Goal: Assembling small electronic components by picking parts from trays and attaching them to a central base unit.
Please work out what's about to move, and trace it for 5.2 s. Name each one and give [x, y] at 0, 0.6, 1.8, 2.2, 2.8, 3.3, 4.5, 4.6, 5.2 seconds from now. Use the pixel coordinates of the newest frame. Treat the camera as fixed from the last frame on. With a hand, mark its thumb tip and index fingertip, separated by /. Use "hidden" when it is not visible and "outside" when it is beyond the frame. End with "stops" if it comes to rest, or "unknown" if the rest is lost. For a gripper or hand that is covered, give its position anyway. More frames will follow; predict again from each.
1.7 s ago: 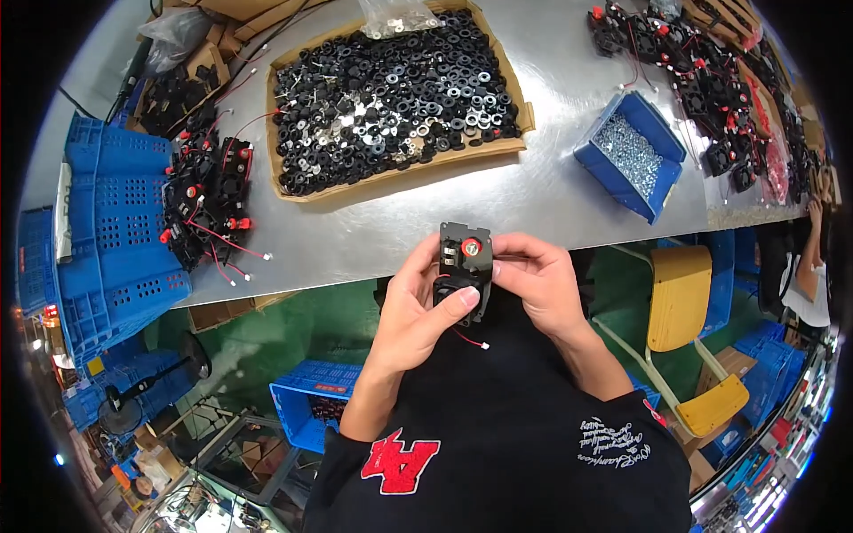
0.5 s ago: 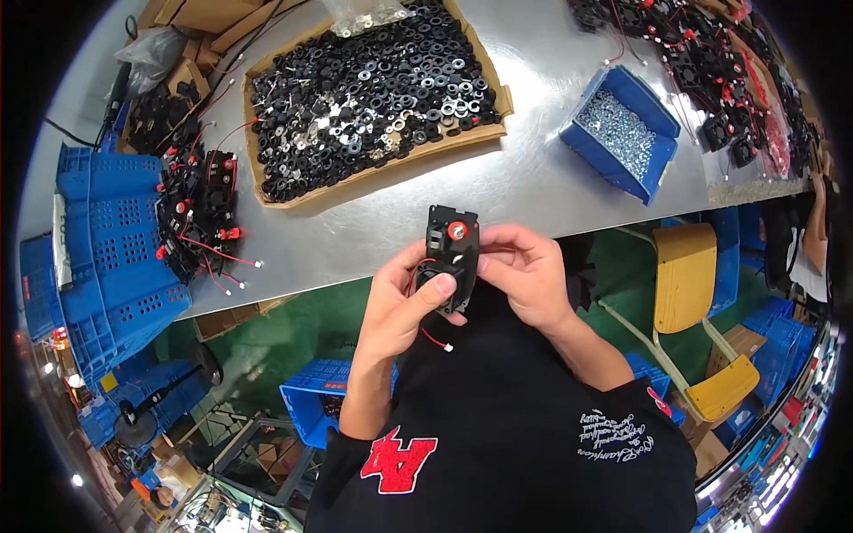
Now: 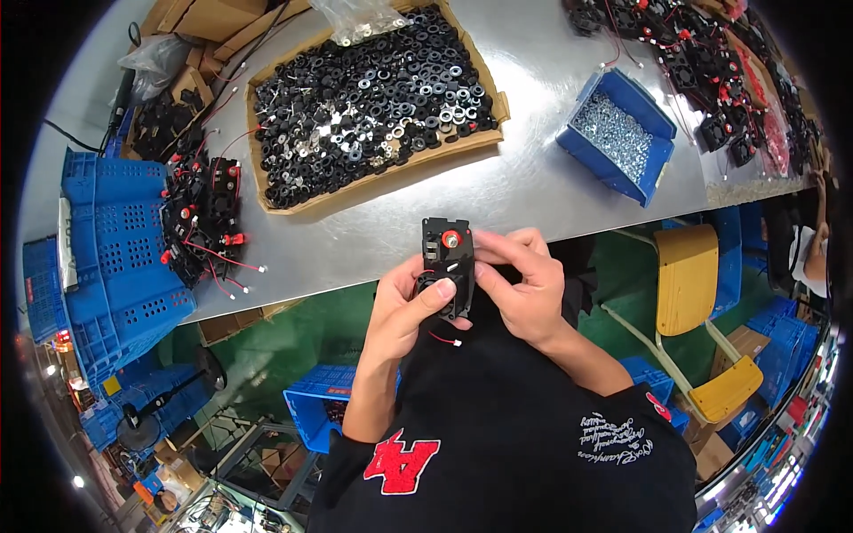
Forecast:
black fan panel with red terminal: [448, 266] [408, 269] [403, 247] [403, 254] [389, 276] [388, 273] [386, 261] [389, 256] [416, 248]
small washer: hidden [451, 111] [423, 239] hidden hidden hidden hidden hidden hidden
small silver ring lug: hidden hidden hidden hidden hidden [332, 131] [386, 150] [411, 221] [432, 249]
left hand: [454, 280]/[463, 259] [417, 284]/[428, 260] [432, 264]/[424, 250] [422, 269]/[424, 255] [404, 286]/[409, 272] [402, 284]/[407, 270] [402, 273]/[408, 261] [407, 270]/[410, 256] [440, 267]/[432, 255]
right hand: [485, 268]/[482, 231] [457, 123]/[457, 111] [430, 243]/[429, 228] [419, 154]/[423, 146] [355, 125]/[358, 116] [347, 127]/[353, 117] [392, 163]/[391, 154] [417, 218]/[413, 212] [445, 253]/[440, 245]

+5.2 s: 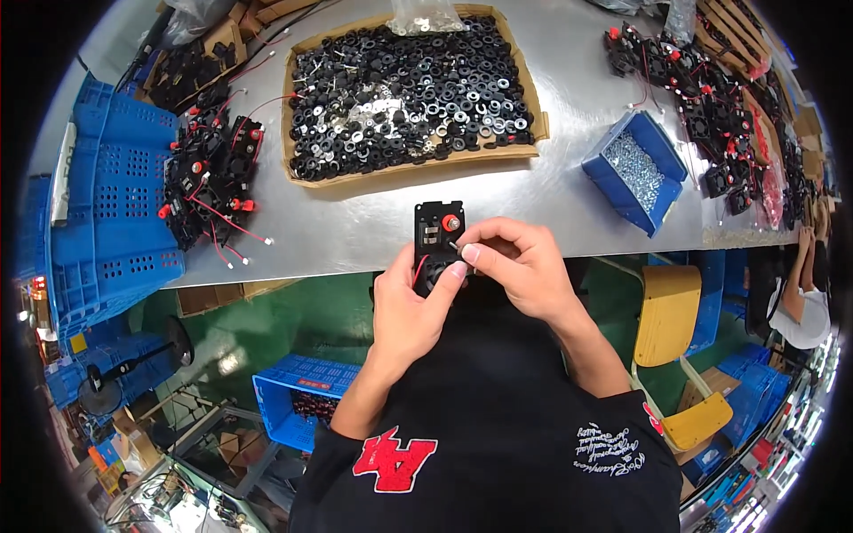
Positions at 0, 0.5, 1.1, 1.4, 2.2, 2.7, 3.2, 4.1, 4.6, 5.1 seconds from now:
black fan panel with red terminal: [439, 244] [455, 247] [464, 255] [456, 246] [478, 251] [488, 254] [491, 249] [490, 244] [489, 249] [483, 243]
small silver nut: hidden hidden hidden [652, 169] [500, 254] [509, 250] [510, 244] [508, 240] [512, 245] [505, 242]
left hand: [462, 265]/[452, 254] [472, 266]/[470, 255] [464, 273]/[478, 255] [470, 268]/[471, 250] [497, 275]/[479, 250] [501, 276]/[477, 234] [502, 271]/[479, 226] [497, 262]/[477, 218] [500, 269]/[479, 223] [502, 267]/[488, 238]
right hand: [471, 252]/[464, 244] [555, 250]/[555, 245] [638, 174]/[639, 165] [653, 177]/[653, 170] [512, 261]/[508, 250] [516, 251]/[513, 241] [521, 250]/[518, 236] [517, 247]/[514, 231] [524, 243]/[516, 234] [517, 245]/[521, 233]

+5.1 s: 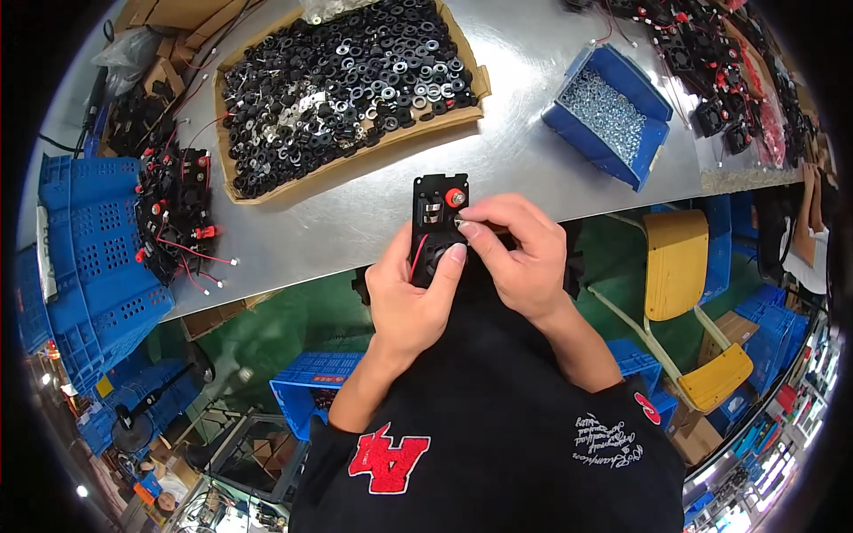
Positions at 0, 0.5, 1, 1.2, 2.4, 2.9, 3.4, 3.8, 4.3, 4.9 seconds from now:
left hand: [462, 251]/[444, 219] [458, 242]/[420, 202] [454, 240]/[417, 199] [454, 238]/[416, 198] [458, 242]/[456, 230] [461, 242]/[454, 227] [464, 247]/[440, 216] [466, 247]/[427, 204] stops

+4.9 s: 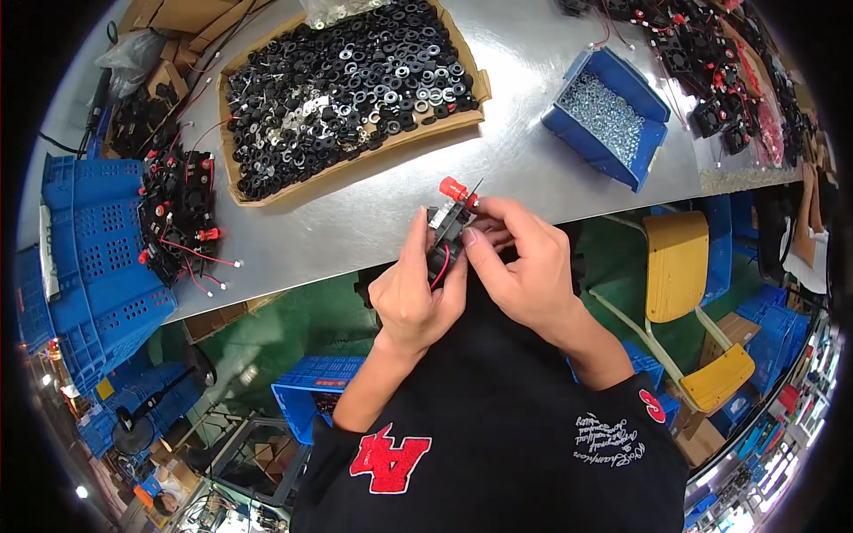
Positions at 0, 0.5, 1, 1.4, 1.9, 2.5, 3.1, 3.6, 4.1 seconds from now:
black fan panel with red terminal: [449, 231] [447, 229] [451, 229] [439, 229] [426, 235] [170, 226] [187, 113] stops
black fan panel with red terminal: [706, 117] [706, 117] [706, 117] [706, 117] [706, 117] [706, 117] [707, 116] [777, 142] [359, 244]
left hand: [457, 247]/[425, 206] [454, 245]/[420, 204] [455, 245]/[422, 205] [420, 235]/[452, 230] [393, 235]/[449, 233] [176, 222]/[177, 224] [221, 203]/[190, 207] [447, 259]/[444, 256] [354, 237]/[348, 204]
right hand: [477, 234]/[478, 217] [477, 232]/[479, 216] [477, 231]/[476, 219] [503, 220]/[494, 202] [466, 237]/[460, 216] [491, 255]/[481, 247] [699, 116]/[715, 138] [772, 141]/[794, 151] [406, 289]/[407, 225]

